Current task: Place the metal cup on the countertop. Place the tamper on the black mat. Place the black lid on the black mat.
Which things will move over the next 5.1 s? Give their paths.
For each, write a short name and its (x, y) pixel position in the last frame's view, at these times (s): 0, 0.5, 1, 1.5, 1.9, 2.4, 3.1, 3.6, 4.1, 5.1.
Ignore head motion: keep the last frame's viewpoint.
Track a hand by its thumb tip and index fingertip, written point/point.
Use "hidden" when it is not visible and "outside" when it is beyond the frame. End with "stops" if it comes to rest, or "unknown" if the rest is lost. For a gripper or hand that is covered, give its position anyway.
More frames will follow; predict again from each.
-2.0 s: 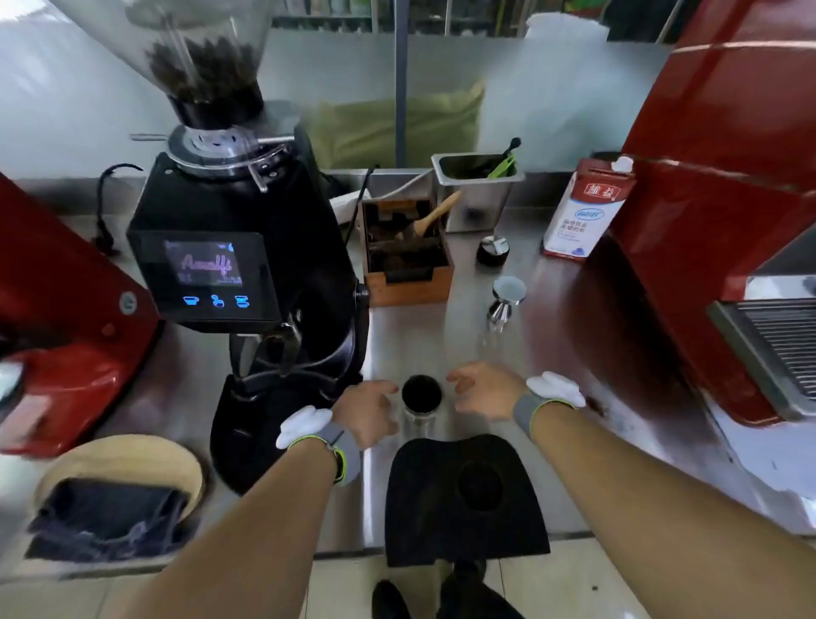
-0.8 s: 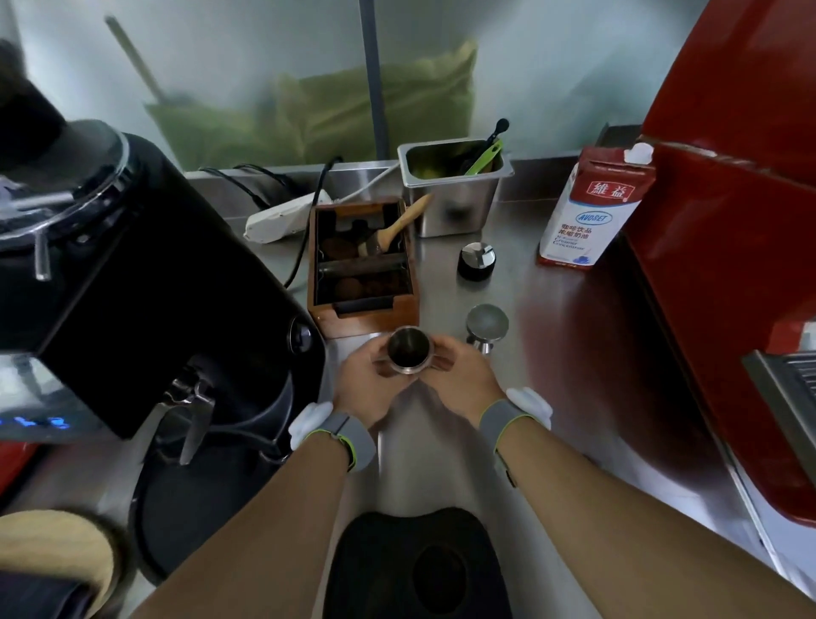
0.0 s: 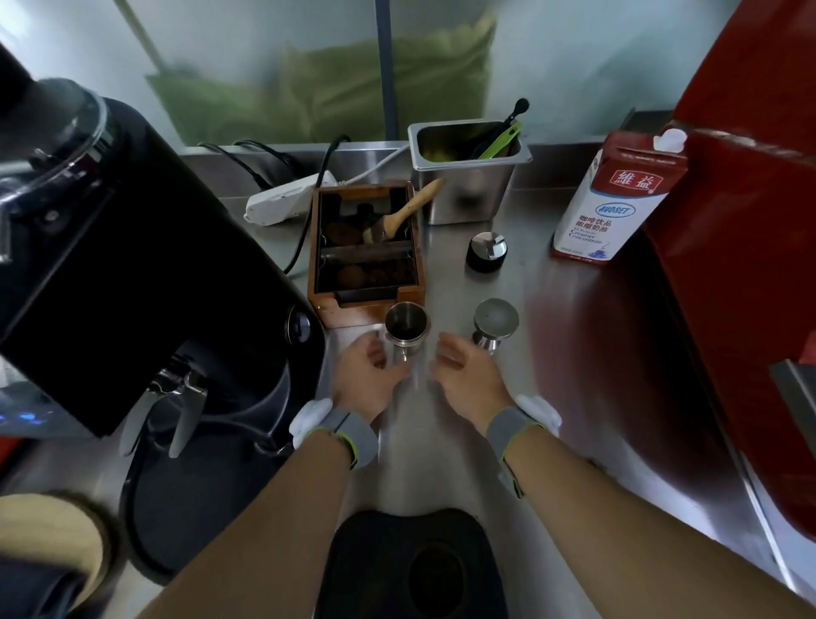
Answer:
steel coffee tamper: (493, 324) (493, 324) (495, 328) (492, 387) (433, 484) (353, 571) stops
round black lid: (486, 251) (486, 251) (486, 251) (486, 251) (486, 251) (486, 251) (486, 251) (486, 251) (494, 253) (475, 540)
left hand: (414, 362)/(399, 346) (477, 351)/(482, 345) (486, 322)/(507, 338) (495, 413)/(494, 390) (437, 513)/(441, 483) (343, 578)/(356, 569) (391, 492)/(390, 488) (490, 281)/(477, 266) (482, 268)/(487, 244) (486, 567)/(479, 518)
right hand: (430, 367)/(434, 339) (506, 353)/(501, 332) (511, 307)/(504, 318) (496, 354)/(498, 376) (433, 464)/(435, 473) (357, 563)/(353, 558) (436, 489)/(430, 493) (508, 287)/(514, 282) (506, 268)/(500, 256) (471, 557)/(464, 502)

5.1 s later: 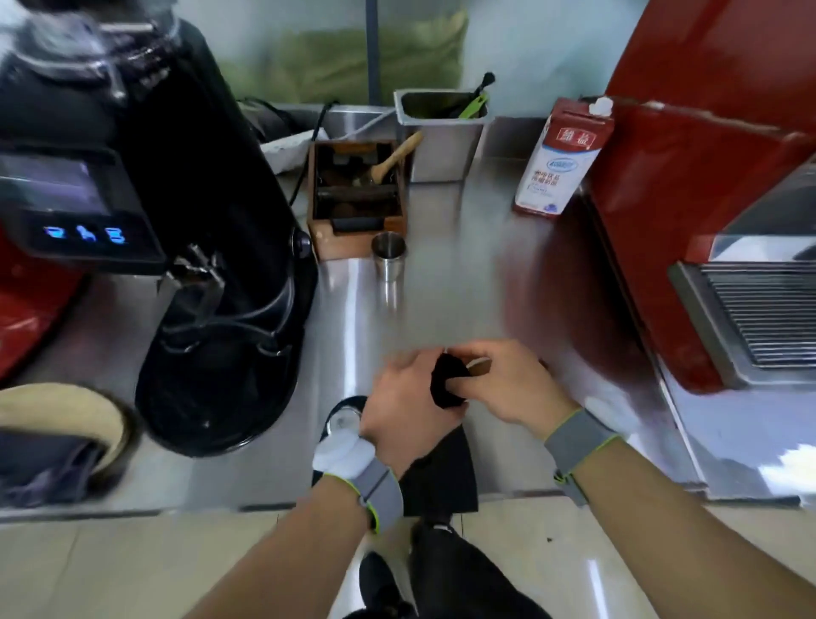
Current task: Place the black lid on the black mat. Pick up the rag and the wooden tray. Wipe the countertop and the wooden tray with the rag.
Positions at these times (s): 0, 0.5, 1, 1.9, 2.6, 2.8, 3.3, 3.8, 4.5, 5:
round black lid: (450, 380) (427, 426) (437, 410) hidden hidden hidden hidden hidden hidden (419, 438)
dark gray rag: (46, 468) (46, 468) (46, 468) (6, 469) outside outside (98, 436) (106, 438) (645, 338) (571, 314)
oval wooden tray: (61, 420) (61, 420) (61, 420) (61, 420) (61, 420) (61, 420) (41, 437) (34, 433) (490, 428) (558, 497)
left hand: (458, 397)/(454, 366) (441, 453)/(412, 409) (434, 456)/(438, 405) outside outside outside (16, 467)/outside outside/(5, 470) (446, 460)/(449, 446) (524, 528)/(528, 520)
right hand: (447, 390)/(442, 359) (429, 432)/(409, 408) (437, 421)/(434, 412) (10, 484)/(27, 455) outside outside (96, 420)/(86, 413) (119, 405)/(98, 405) (646, 309)/(623, 298) (584, 324)/(583, 323)

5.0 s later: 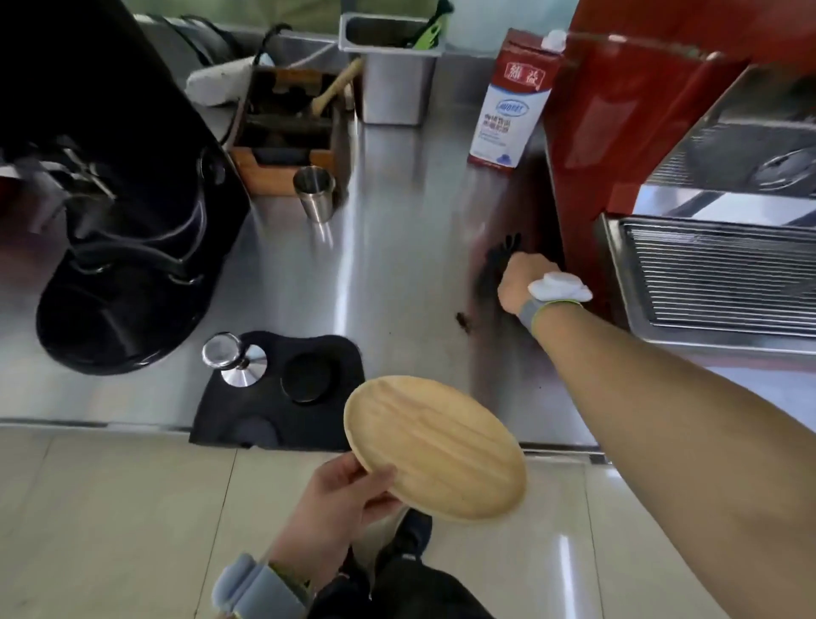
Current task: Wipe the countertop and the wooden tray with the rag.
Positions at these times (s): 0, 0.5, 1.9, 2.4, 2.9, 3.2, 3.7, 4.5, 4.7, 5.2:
dark gray rag: (498, 272) (460, 360) (423, 367) (415, 444) (433, 537) (497, 527) (529, 536) (121, 517) outside outside
oval wooden tray: (435, 447) (431, 450) (428, 506) (435, 500) (434, 504) (446, 529) (466, 502) (183, 457) (35, 433) outside
left hand: (392, 472)/(399, 466) (383, 474)/(394, 465) (398, 530)/(405, 523) (410, 522)/(415, 514) (412, 523)/(415, 518) (417, 555)/(422, 541) (417, 519)/(420, 517) (86, 478)/(131, 465) outside outside
right hand: (509, 282)/(511, 282) (469, 383)/(438, 361) (446, 377)/(447, 364) (439, 446)/(414, 420) (475, 512)/(447, 493) (521, 487)/(498, 470) (539, 481)/(505, 444) (286, 441)/(266, 442) (129, 427)/(108, 418) outside

